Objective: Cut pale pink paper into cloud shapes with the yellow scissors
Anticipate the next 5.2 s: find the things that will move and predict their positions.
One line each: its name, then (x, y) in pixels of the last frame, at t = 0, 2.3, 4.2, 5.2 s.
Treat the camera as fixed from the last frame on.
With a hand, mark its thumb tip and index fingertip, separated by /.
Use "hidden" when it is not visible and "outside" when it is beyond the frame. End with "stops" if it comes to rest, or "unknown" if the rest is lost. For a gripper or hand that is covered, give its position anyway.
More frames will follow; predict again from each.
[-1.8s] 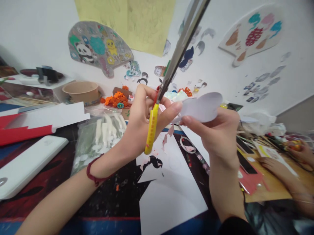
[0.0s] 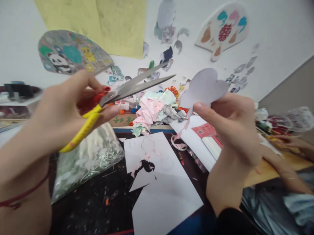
pale pink cloud-shaped paper: (204, 90) (205, 101) (193, 95) (153, 106)
right hand: (194, 107)/(196, 109) (195, 119)/(204, 123) (186, 110)/(186, 114) (169, 113)/(188, 65)

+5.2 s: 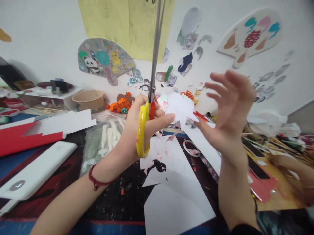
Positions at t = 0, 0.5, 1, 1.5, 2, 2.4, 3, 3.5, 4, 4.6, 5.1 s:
yellow and red handled scissors: (150, 99) (162, 101) (168, 110) (163, 113) (163, 109) (163, 110) (179, 122) (155, 113) (162, 111) (153, 110) (164, 97)
pale pink cloud-shaped paper: (181, 109) (187, 115) (198, 130) (202, 133) (192, 127) (186, 125) (203, 153) (188, 124) (187, 129) (186, 128) (210, 120)
left hand: (177, 115)/(153, 114) (189, 114)/(161, 109) (193, 129)/(167, 115) (194, 127)/(167, 120) (188, 123)/(164, 114) (187, 125)/(165, 113) (201, 143)/(182, 140) (182, 120)/(165, 125) (188, 124)/(164, 118) (180, 116)/(158, 116) (184, 121)/(158, 101)
right hand: (194, 117)/(223, 75) (190, 120)/(190, 119) (201, 117)/(199, 133) (202, 116)/(199, 126) (200, 117)/(191, 107) (196, 117)/(194, 111) (188, 129)/(180, 115) (196, 113)/(189, 126) (179, 127)/(181, 133) (178, 126)/(181, 132) (201, 114)/(204, 127)

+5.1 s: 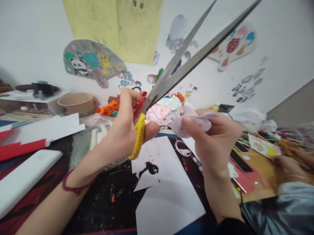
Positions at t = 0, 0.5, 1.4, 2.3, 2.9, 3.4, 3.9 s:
yellow and red handled scissors: (149, 102) (159, 121) (150, 113) (152, 121) (156, 119) (157, 121) (160, 122)
pale pink cloud-shaped paper: (193, 122) (225, 115) (204, 117) (208, 114) (190, 119) stops
left hand: (168, 125)/(143, 105) (166, 141)/(144, 118) (152, 127)/(133, 110) (154, 137)/(133, 121) (157, 132)/(138, 119) (158, 134)/(139, 121) (161, 135)/(139, 122)
right hand: (185, 117)/(188, 129) (219, 108)/(217, 116) (199, 110)/(199, 125) (202, 107)/(201, 115) (186, 116)/(186, 125) (183, 119)/(183, 122) (186, 119)/(186, 125)

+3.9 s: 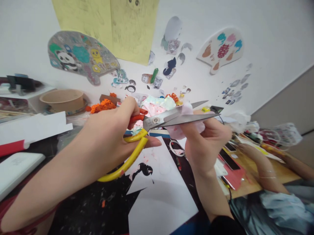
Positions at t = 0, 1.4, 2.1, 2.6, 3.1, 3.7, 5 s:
yellow and red handled scissors: (155, 121) (141, 102) (140, 102) (125, 97) (137, 94) (175, 98) (174, 89)
pale pink cloud-shaped paper: (185, 121) (192, 125) (167, 127) (163, 114) (173, 101) (205, 96) (205, 107)
left hand: (156, 136)/(133, 122) (152, 125)/(130, 110) (154, 104)/(139, 114) (152, 115)/(133, 108) (167, 104)/(140, 98) (206, 100)/(172, 94) (196, 100)/(168, 98)
right hand: (181, 119)/(181, 125) (189, 117)/(190, 136) (169, 126)/(160, 127) (171, 117)/(169, 99) (170, 116)/(164, 116) (193, 113)/(187, 106) (183, 122)/(187, 123)

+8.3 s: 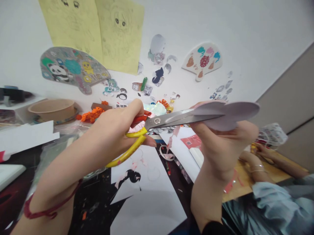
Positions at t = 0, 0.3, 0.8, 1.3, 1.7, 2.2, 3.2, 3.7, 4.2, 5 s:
yellow and red handled scissors: (156, 121) (155, 122) (155, 122) (157, 122) (158, 122) (159, 123) (159, 123) (160, 123) (151, 110) (148, 109)
pale pink cloud-shaped paper: (225, 115) (225, 115) (226, 115) (226, 116) (224, 117) (226, 117) (225, 118) (225, 117) (218, 112) (182, 116)
right hand: (190, 118)/(194, 117) (191, 118)/(197, 117) (189, 120)/(197, 119) (189, 120)/(199, 118) (187, 120)/(195, 115) (189, 120)/(198, 119) (190, 121)/(198, 119) (187, 124)/(198, 122) (185, 125)/(191, 119) (166, 135)/(177, 135)

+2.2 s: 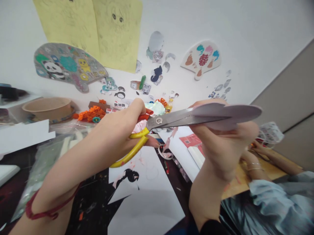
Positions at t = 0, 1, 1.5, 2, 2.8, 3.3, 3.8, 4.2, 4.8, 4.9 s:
yellow and red handled scissors: (158, 121) (157, 122) (158, 122) (149, 109) (146, 108) (134, 97) (142, 104) (119, 89) (135, 102) (134, 103)
pale pink cloud-shaped paper: (226, 116) (225, 116) (224, 116) (217, 111) (180, 114) (185, 112) (175, 114) (181, 112) (173, 108) (174, 108)
left hand: (145, 135)/(138, 122) (144, 138)/(138, 123) (146, 138)/(138, 124) (158, 120)/(145, 115) (171, 123)/(145, 113) (150, 107)/(132, 104) (167, 121)/(141, 108) (144, 104)/(120, 97) (158, 121)/(141, 105) (158, 120)/(138, 104)
right hand: (188, 119)/(196, 118) (189, 120)/(197, 117) (185, 123)/(196, 121) (184, 124)/(190, 118) (164, 135)/(175, 134) (169, 127)/(177, 131) (163, 129)/(167, 130) (167, 127)/(176, 131) (167, 125)/(169, 122) (166, 127)/(169, 122)

